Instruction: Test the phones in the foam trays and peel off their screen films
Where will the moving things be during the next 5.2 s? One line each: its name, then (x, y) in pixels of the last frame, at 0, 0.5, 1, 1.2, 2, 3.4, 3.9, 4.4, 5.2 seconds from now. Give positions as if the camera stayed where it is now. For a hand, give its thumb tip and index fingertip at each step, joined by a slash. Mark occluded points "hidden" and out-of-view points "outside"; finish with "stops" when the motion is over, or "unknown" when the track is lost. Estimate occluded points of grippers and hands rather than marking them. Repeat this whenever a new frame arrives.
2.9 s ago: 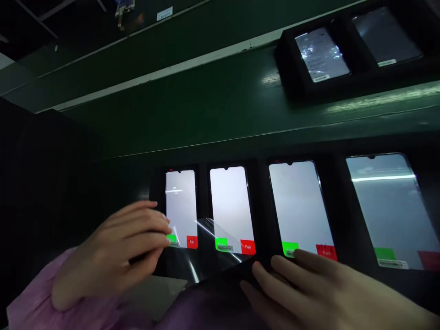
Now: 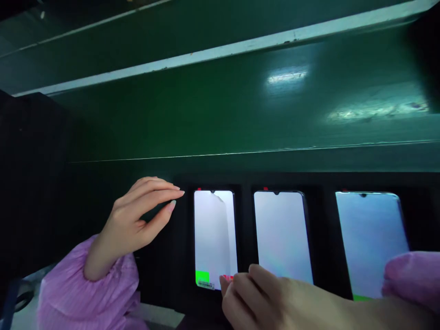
clear screen film: (214, 240) (214, 172) (214, 183) (212, 190) (218, 253) stops
left hand: (171, 202)/(183, 196) (161, 233)/(171, 226) (174, 253)/(190, 233) (188, 258)/(199, 233) (177, 317)/(194, 313) (189, 246)/(185, 222) (251, 287)/(249, 253) (256, 273)/(254, 241) (251, 262)/(250, 231)
right hand: (243, 303)/(237, 299) (232, 163)/(237, 164) (236, 187)/(239, 181) (238, 201)/(236, 185) outside/(282, 310) unknown

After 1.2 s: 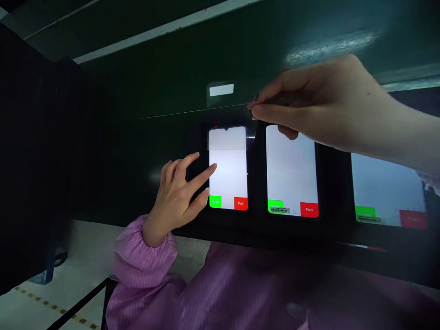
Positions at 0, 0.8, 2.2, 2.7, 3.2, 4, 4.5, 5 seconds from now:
clear screen film: (229, 115) (232, 172) stops
left hand: (204, 188)/(214, 167) (195, 232)/(211, 215) (206, 175)/(201, 162) (260, 212)/(259, 187) (265, 200)/(264, 176) (261, 191)/(261, 169) (232, 229)/(228, 209) (257, 218)/(249, 193)
right hand: (254, 109)/(251, 111) (299, 245)/(288, 213) unknown

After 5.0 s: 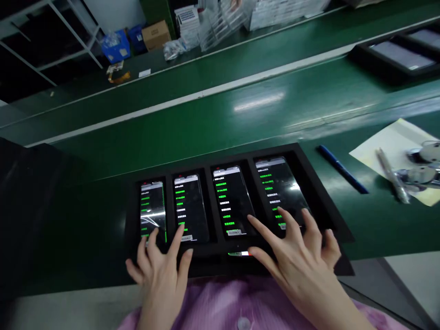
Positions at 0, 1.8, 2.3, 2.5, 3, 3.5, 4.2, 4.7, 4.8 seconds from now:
left hand: (179, 245)/(176, 226) (148, 250)/(146, 234) (149, 251)/(148, 233) (150, 253)/(148, 233) (152, 255)/(147, 238) (151, 251)/(149, 232) (157, 252)/(146, 234) (154, 241)/(140, 223) (153, 246)/(139, 228)

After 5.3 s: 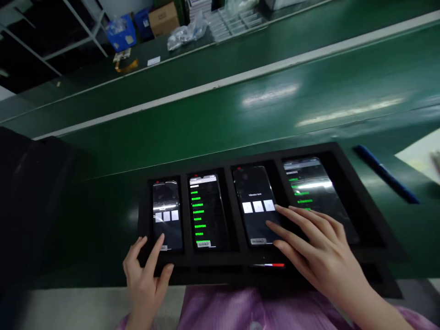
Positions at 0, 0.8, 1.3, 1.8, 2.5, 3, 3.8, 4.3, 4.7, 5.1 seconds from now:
left hand: (167, 259)/(162, 239) (168, 258)/(162, 237) (167, 258)/(163, 235) (172, 245)/(168, 227) (159, 257)/(152, 236) (181, 271)/(165, 237) (217, 256)/(199, 215) (215, 270)/(200, 235) (224, 274)/(209, 237) (279, 270)/(265, 236)
right hand: (276, 236)/(269, 224) (270, 228)/(264, 212) (208, 240)/(209, 222) (215, 246)/(216, 233) (217, 245)/(215, 231) (216, 246)/(215, 231) (216, 241)/(214, 224) (300, 248)/(283, 237) (332, 253)/(311, 237) (368, 252)/(337, 233)

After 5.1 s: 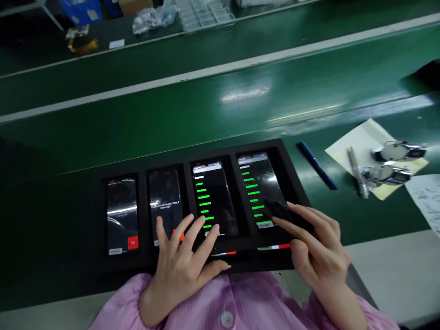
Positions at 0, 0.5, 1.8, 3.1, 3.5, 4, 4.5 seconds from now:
black foam tray of phones: (190, 205) (190, 205) (181, 148) stops
clear screen film: hidden hidden (266, 213) hidden (262, 221) (258, 183) (263, 208)
left hand: (226, 257)/(217, 227) (159, 260)/(149, 234) (117, 169)/(105, 155) (243, 246)/(251, 254) (244, 219)/(250, 221) (203, 198)/(200, 192) (202, 198)/(199, 189)
right hand: (293, 232)/(273, 218) (281, 231)/(269, 212) (262, 160)/(256, 159) unknown

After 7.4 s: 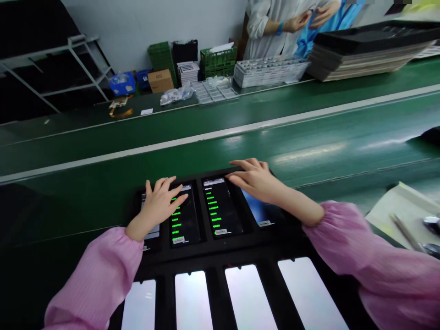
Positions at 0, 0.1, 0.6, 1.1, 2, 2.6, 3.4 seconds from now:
left hand: (184, 195)/(183, 189) (183, 199)/(182, 196) (140, 210)/(137, 198) (143, 214)/(144, 203) (175, 209)/(176, 198) (169, 208)/(171, 197) (118, 235)/(117, 219)
right hand: (228, 178)/(226, 180) (215, 182)/(214, 182) (246, 180)/(243, 185) (240, 179)/(242, 184) (220, 178)/(216, 182) (276, 211)/(264, 211) unknown

